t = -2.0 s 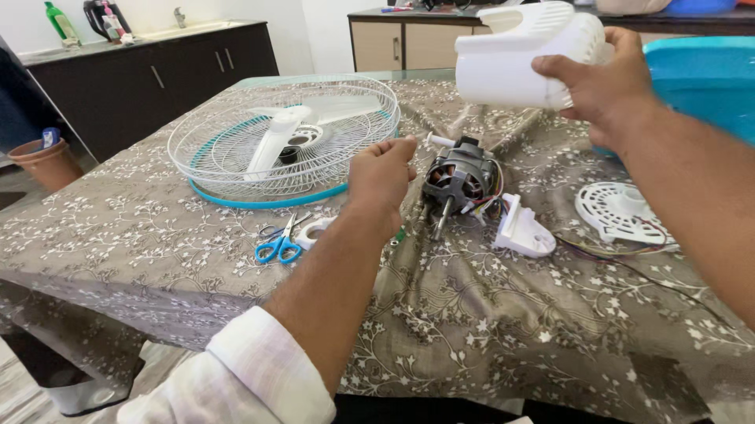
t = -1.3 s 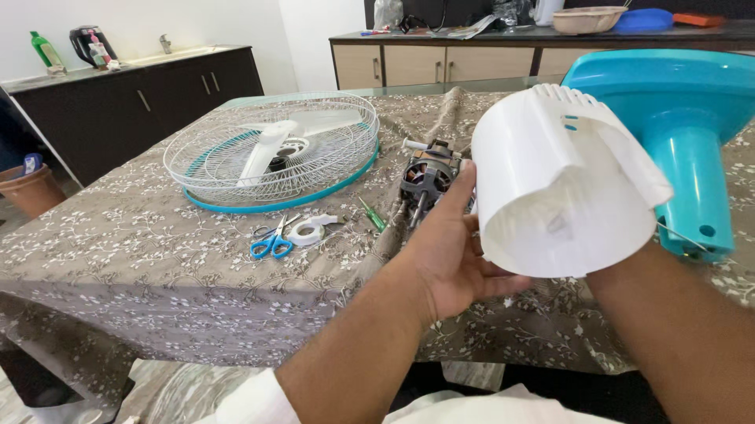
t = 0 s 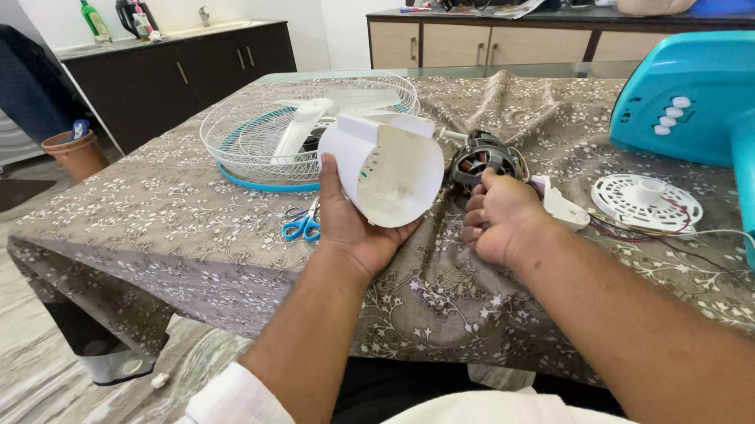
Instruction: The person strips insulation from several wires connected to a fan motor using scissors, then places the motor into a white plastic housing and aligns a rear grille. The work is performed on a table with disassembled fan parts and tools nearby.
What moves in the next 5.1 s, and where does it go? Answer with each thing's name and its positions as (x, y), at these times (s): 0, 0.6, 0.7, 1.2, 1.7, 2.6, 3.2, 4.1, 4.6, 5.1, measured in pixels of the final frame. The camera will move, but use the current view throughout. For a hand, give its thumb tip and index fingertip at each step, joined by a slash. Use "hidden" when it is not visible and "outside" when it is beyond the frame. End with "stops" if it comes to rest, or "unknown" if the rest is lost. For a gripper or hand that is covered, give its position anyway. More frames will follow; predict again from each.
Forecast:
white plastic motor housing: (382, 168) (391, 159) (388, 157) (416, 148) (405, 144) (417, 144) (416, 145) (420, 145) (406, 142) (426, 136)
fan motor with wires and bracket: (486, 163) (508, 140) (519, 141) (539, 165) (496, 168) (481, 196) (483, 191) (486, 189) (477, 156) (483, 170)
left hand: (319, 153)/(384, 145) (344, 139)/(384, 144) (354, 137)/(384, 145) (393, 134)/(413, 138) (396, 136)/(408, 147) (414, 137)/(406, 150) (409, 138)/(408, 154) (411, 139)/(414, 156) (388, 135)/(421, 145) (400, 134)/(439, 144)
right hand: (489, 171)/(482, 188) (532, 164)/(514, 205) (539, 166)/(520, 206) (525, 181)/(525, 210) (488, 193)/(474, 221) (500, 177)/(532, 202) (490, 219)/(524, 174) (507, 184)/(500, 220) (499, 184)/(499, 218) (504, 177)/(503, 230)

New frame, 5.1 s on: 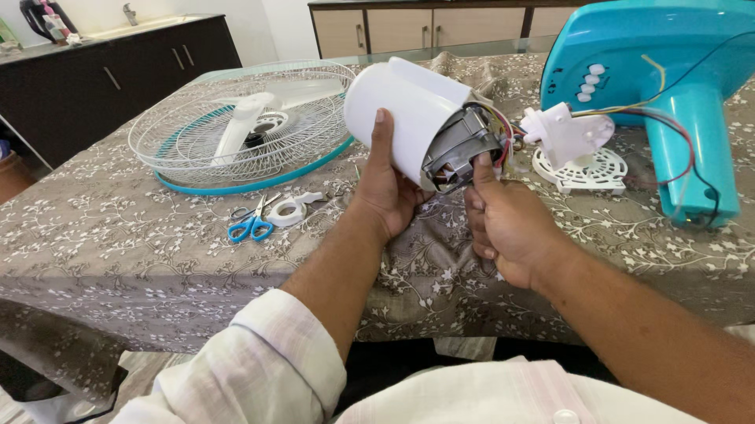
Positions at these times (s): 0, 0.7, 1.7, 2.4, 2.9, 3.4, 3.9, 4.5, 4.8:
white plastic motor housing: (405, 115) (437, 117) (435, 132) (421, 131) (454, 136) (458, 135) (479, 125) (465, 124) (455, 126)
fan motor with wires and bracket: (462, 147) (484, 152) (480, 164) (465, 167) (465, 178) (470, 168) (483, 154) stops
left hand: (377, 114)/(420, 124) (423, 122)/(390, 134) (422, 120)/(362, 126) (406, 120)/(344, 123) (425, 121)/(384, 123) (432, 121)/(442, 134) (437, 134)/(454, 153) (440, 130)/(449, 155) (450, 137)/(418, 134)
right hand: (484, 154)/(484, 207) (489, 141)/(492, 193) (490, 137)/(495, 195) (460, 158)/(473, 213) (476, 156)/(481, 205) (476, 154)/(471, 202) (484, 154)/(486, 193) (466, 185)/(493, 196) (470, 199)/(486, 203)

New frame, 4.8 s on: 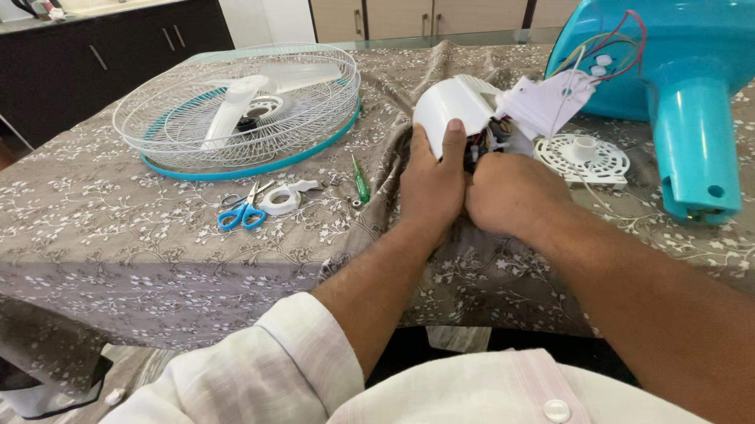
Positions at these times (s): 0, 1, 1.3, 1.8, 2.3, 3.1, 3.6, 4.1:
left hand: (456, 124)/(420, 121) (453, 129)/(457, 95) (458, 139)/(440, 97) (458, 147)/(449, 105) (450, 153)/(440, 109) stops
right hand: (473, 189)/(489, 194) (476, 200)/(496, 197) (465, 186)/(465, 195) (476, 181)/(485, 191) (499, 188)/(524, 216) (498, 111)/(525, 70) (501, 93)/(516, 49) (486, 50)/(498, 51)

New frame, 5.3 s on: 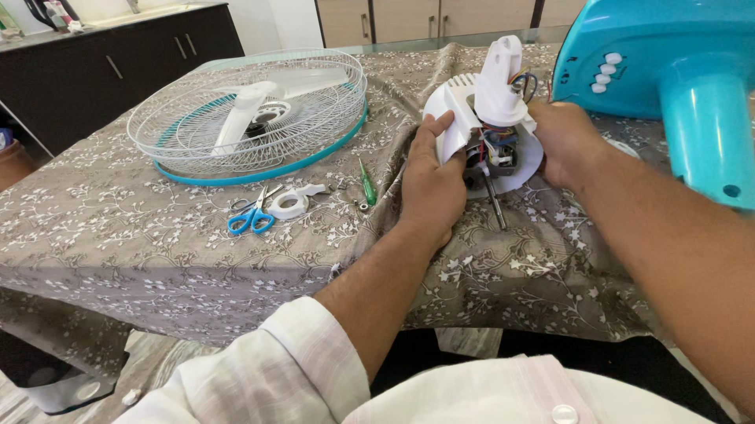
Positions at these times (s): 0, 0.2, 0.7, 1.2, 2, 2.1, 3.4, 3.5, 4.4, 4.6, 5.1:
round white perforated grille plate: (622, 150) (622, 150) (622, 150) (622, 150) (622, 150) (612, 153) hidden hidden hidden hidden (539, 259)
left hand: (461, 154)/(452, 115) (474, 152)/(452, 116) (484, 143)/(451, 116) (487, 145)/(452, 117) (489, 140)/(454, 115) (491, 140)/(450, 114) (567, 150)/(543, 123) (549, 140)/(541, 122) (482, 123)/(487, 173) (500, 148)/(493, 171) (490, 162)/(499, 178)
right hand: (519, 102)/(508, 110) (526, 114)/(530, 123) (600, 88)/(683, 67) (674, 89)/outside (560, 172)/(600, 120) (556, 182)/(585, 141) (654, 129)/(582, 133) (620, 141)/(561, 151) (570, 144)/(543, 140) (559, 144)/(545, 144) (538, 241)/(507, 219)

